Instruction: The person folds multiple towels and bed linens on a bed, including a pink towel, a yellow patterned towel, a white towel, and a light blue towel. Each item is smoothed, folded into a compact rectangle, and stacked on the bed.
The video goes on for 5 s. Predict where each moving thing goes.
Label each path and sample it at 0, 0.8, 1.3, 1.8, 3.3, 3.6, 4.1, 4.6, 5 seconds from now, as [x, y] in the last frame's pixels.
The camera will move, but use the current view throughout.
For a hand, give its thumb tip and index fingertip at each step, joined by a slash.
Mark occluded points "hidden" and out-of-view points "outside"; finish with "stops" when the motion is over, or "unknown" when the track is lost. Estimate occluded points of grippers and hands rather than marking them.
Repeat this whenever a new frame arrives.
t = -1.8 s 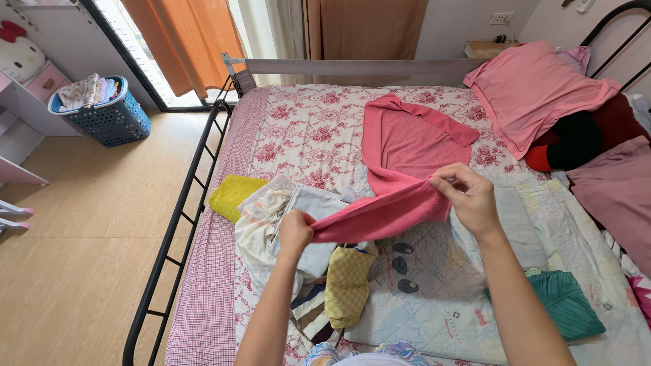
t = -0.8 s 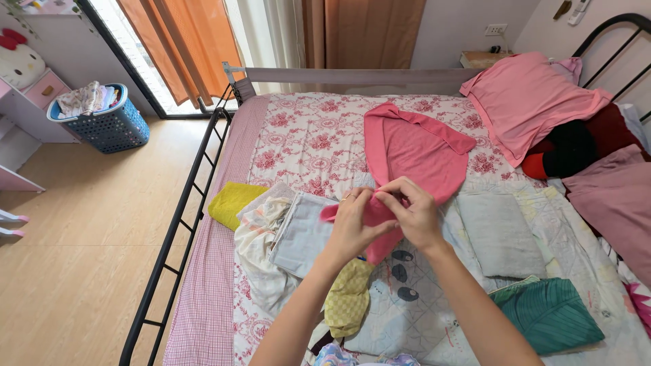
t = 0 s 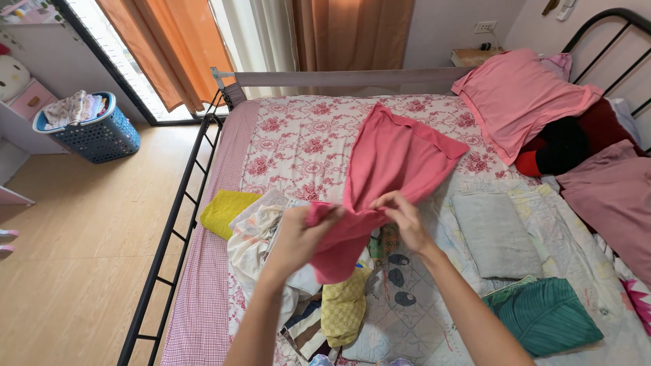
pink towel: [381, 185] [301, 241] [298, 247] [310, 256] [403, 144] [368, 189] [349, 251] [344, 262] [350, 263]
left hand: [339, 216]/[339, 220] outside/[144, 364] outside outside [333, 142]/[362, 141] [349, 160]/[376, 158] [341, 218]/[367, 216] [333, 239]/[359, 235] [341, 239]/[367, 236]
right hand: [386, 207]/[378, 205] [335, 230]/[328, 229] [324, 234]/[320, 234] [317, 248]/[306, 249] [522, 98]/[524, 87] [459, 132]/[465, 116] [397, 231]/[400, 220] [383, 241]/[390, 235] [387, 244]/[388, 235]

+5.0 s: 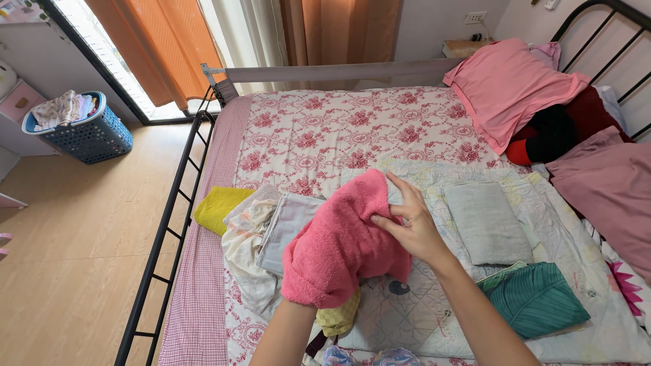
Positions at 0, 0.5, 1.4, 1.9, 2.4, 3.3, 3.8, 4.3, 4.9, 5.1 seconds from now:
pink towel: [344, 242] [382, 213] [435, 135] [487, 136] [474, 146] [504, 124] [468, 184] [414, 63] [319, 256] [324, 242]
left hand: [335, 219]/[360, 216] [312, 200]/[325, 196] [364, 71]/[370, 64] [410, 44]/[412, 51] [396, 44]/[389, 26] [437, 21]/outside [379, 89]/[385, 69] unknown
right hand: [379, 222]/[380, 213] [445, 177]/[440, 168] [618, 61]/[624, 62] outside [634, 69]/outside outside [609, 100]/[625, 73] [570, 60]/[567, 48] [391, 325]/[383, 313] [398, 286]/[392, 278]

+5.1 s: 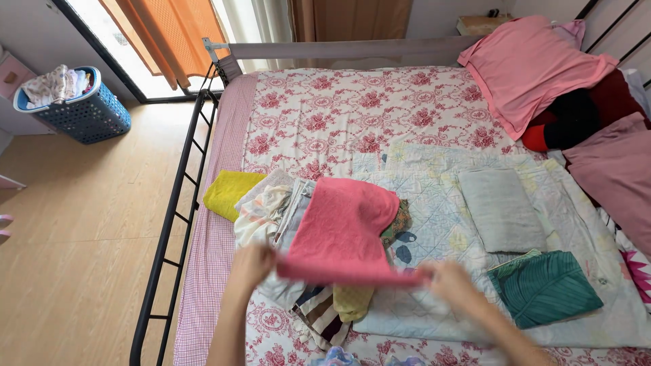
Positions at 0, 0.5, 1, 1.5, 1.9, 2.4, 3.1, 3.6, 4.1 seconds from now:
pink towel: [344, 234] [382, 112] [340, 241] [335, 214] [343, 172] [367, 131] [419, 149] [433, 148] [432, 146]
left hand: [274, 254]/[274, 251] [244, 127]/[230, 125] [267, 278]/[271, 269] [293, 221]/[283, 236] [300, 170]/[297, 162] [305, 92]/[264, 72] [340, 85]/[331, 65] [361, 119]/[352, 75] [348, 116]/[343, 93]
right hand: [421, 278]/[414, 270] [513, 156]/[514, 138] [440, 291]/[433, 283] [377, 227]/[373, 231] [388, 181]/[386, 175] [436, 101]/[441, 87] [524, 90]/[529, 73] [529, 112]/[532, 80] [518, 113]/[529, 89]

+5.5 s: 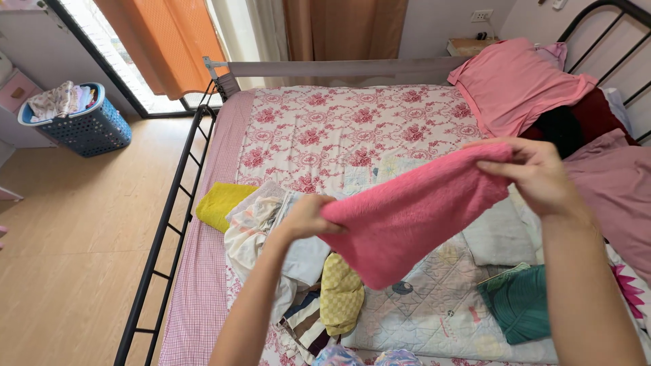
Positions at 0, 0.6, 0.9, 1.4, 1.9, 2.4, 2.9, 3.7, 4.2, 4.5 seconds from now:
pink towel: [412, 213] [344, 170] [317, 203] [315, 232] [315, 235] [308, 230] [320, 235] [425, 270] [508, 286] [529, 245]
left hand: [344, 233]/[340, 212] [273, 154]/[277, 144] [260, 241]/[264, 230] [264, 239]/[266, 240] [269, 222]/[261, 232] [263, 222]/[264, 237] [268, 208]/[271, 207] [406, 205]/[402, 185] [430, 235]/[422, 225] [453, 233]/[447, 224]
right hand: [481, 167]/[474, 149] [411, 163]/[407, 146] [391, 231]/[379, 222] [364, 221]/[361, 220] [347, 205]/[362, 203] [340, 207]/[340, 216] [374, 225]/[362, 231] [511, 298]/[499, 286] [560, 270]/[556, 264] [562, 228]/[564, 223]

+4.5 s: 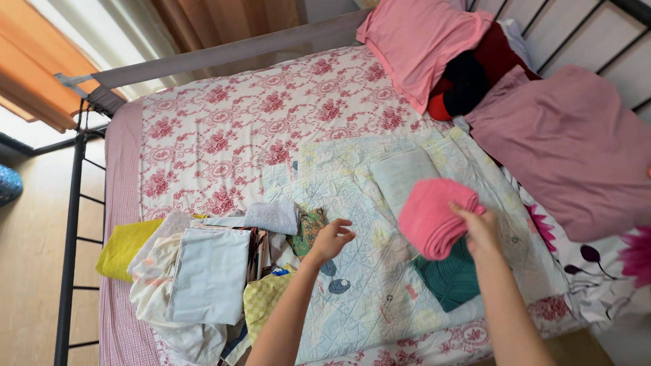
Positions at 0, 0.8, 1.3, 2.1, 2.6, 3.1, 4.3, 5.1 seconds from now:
pink towel: [437, 217] [384, 190] stops
yellow checkered cloth with blue trim: [264, 303] [264, 303] [264, 303] [264, 303] [259, 324] [255, 336] [297, 305] [285, 287]
left hand: [352, 235]/[349, 224] [335, 254]/[327, 248] [289, 291]/[284, 284] [218, 339]/[218, 332] [214, 348]/[216, 343] [203, 349]/[205, 346] [227, 296]/[243, 284] [184, 223]/[199, 228]
right hand: [452, 205]/[455, 197] [393, 237]/[391, 237] [310, 273]/[309, 270] [245, 311]/[253, 297] [233, 321]/[236, 299] [240, 318]/[235, 310] [336, 313]/[333, 296] [373, 291]/[366, 282]

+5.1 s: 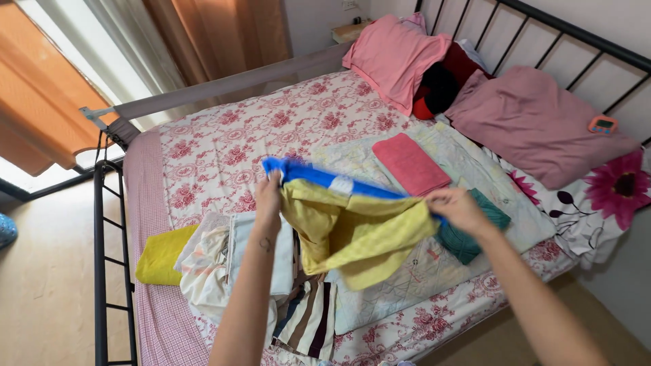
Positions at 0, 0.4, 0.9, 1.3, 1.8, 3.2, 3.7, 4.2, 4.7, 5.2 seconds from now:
yellow checkered cloth with blue trim: [351, 224] [376, 210] [378, 236] [381, 245] [415, 219] [385, 241] [455, 258] [454, 225] [438, 230] [435, 246]
left hand: [277, 171]/[286, 177] [283, 152]/[278, 141] [274, 155]/[281, 166] [343, 172]/[351, 181] [336, 172]/[337, 148] [306, 202]/[326, 200] [327, 235]/[332, 242] [362, 233]/[367, 244] [346, 213]/[344, 186] [333, 222]/[344, 231]
right hand: [425, 205]/[418, 202] [480, 164]/[475, 159] [465, 189]/[467, 166] [418, 179]/[419, 171] [455, 155]/[437, 135] [478, 196]/[471, 190] [489, 189]/[483, 184] [538, 171]/[533, 160] [588, 180]/[566, 180] [558, 171]/[552, 172]

